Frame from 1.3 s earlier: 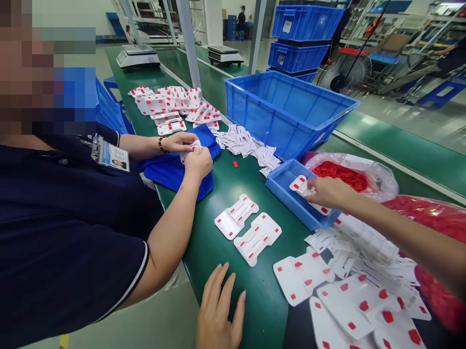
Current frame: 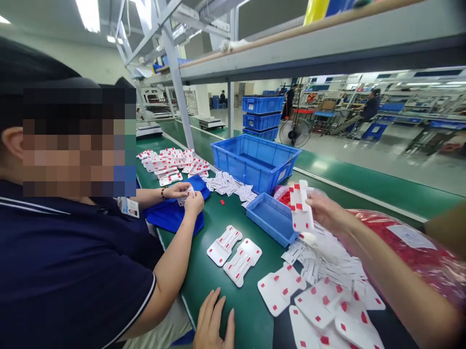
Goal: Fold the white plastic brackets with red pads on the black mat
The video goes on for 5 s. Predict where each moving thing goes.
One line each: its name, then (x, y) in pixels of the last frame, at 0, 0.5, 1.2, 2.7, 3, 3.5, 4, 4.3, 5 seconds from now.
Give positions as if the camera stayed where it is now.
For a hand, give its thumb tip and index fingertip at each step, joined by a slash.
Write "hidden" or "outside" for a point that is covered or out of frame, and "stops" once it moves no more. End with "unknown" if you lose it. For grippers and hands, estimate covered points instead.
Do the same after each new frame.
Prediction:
white plastic folding bracket with red pads: (301, 207) outside outside outside outside outside outside outside outside
left hand: (227, 313)/(227, 299) outside/(294, 328) outside unknown
right hand: (301, 201)/(292, 200) outside/(395, 324) outside outside unknown

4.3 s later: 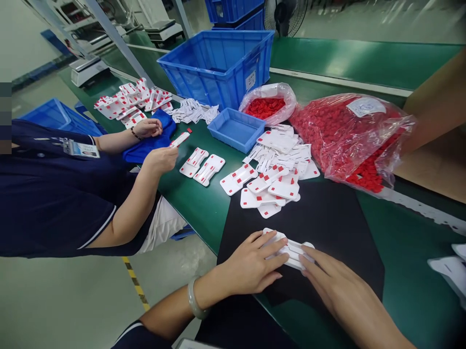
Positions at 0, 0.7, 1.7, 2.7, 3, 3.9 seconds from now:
left hand: (281, 277)/(288, 258) (282, 284)/(289, 256) (294, 287)/(305, 258) (290, 269)/(300, 255) (290, 262)/(301, 254) (286, 273)/(298, 259)
right hand: (313, 270)/(301, 258) (320, 273)/(298, 254) (326, 267)/(311, 254) (313, 269)/(306, 251) (312, 266)/(305, 252) (308, 265)/(302, 251)

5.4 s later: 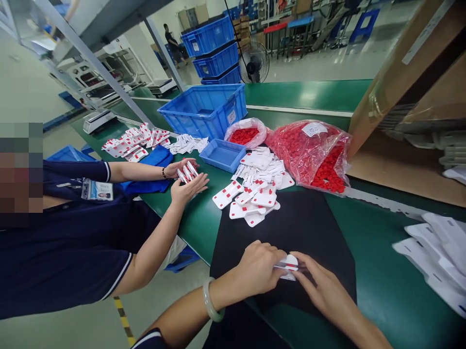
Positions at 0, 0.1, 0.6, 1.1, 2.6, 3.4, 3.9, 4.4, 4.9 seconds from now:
white plastic folding bracket with red pads: (286, 265) (288, 266) (269, 269) (270, 269) (293, 253) (274, 243) (275, 241) (280, 248) (298, 250)
left hand: (286, 270)/(285, 264) (288, 273)/(287, 265) (264, 274)/(264, 266) (260, 269)/(263, 266) (281, 253)/(281, 252) (274, 249)/(274, 246) (275, 247)/(274, 244) (280, 250)/(279, 241) (293, 255)/(295, 249)
right hand: (298, 271)/(291, 254) (296, 275)/(290, 255) (278, 279)/(273, 264) (277, 274)/(274, 262) (301, 259)/(300, 255) (282, 251)/(277, 240) (280, 246)/(277, 239) (292, 252)/(298, 228) (305, 255)/(302, 250)

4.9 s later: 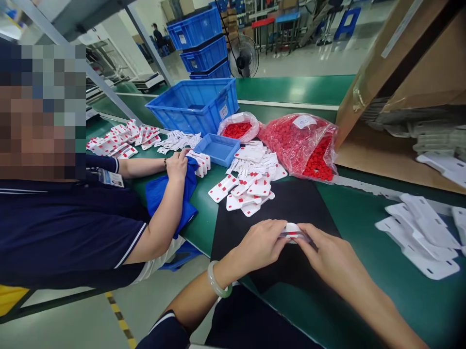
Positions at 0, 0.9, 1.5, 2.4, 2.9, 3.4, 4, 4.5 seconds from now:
white plastic folding bracket with red pads: (293, 233) (293, 222) (303, 241) (271, 236) (289, 232) (287, 225) (315, 208) hidden
left hand: (288, 238)/(290, 232) (293, 227)/(290, 224) (311, 247)/(303, 242) (263, 223)/(265, 220) (275, 234)/(275, 223) (289, 280)/(286, 252) (291, 280)/(289, 250) (293, 281)/(289, 250)
right hand: (299, 237)/(296, 233) (323, 236)/(312, 227) (309, 246)/(304, 237) unknown

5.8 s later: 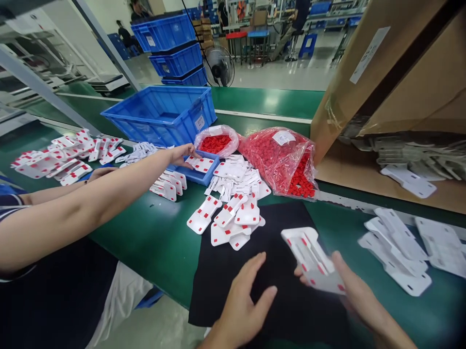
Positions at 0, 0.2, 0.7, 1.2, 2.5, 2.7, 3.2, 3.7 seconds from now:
white plastic folding bracket with red pads: (313, 260) (296, 289) (277, 277) (269, 282) (279, 287) (285, 293) (287, 296) (270, 269)
left hand: (271, 292)/(267, 258) (271, 277)/(273, 253) (271, 281)/(279, 274) (262, 288)/(271, 285) (264, 297)/(266, 274) (277, 301)/(281, 278) (277, 299)/(279, 294) (269, 282)/(265, 257)
right hand: (329, 251)/(299, 262) (308, 271)/(282, 289) (289, 285)/(278, 271) (278, 290)/(270, 273) (300, 300)/(292, 274) (295, 302)/(288, 287) (298, 302)/(287, 288) (302, 300)/(290, 272)

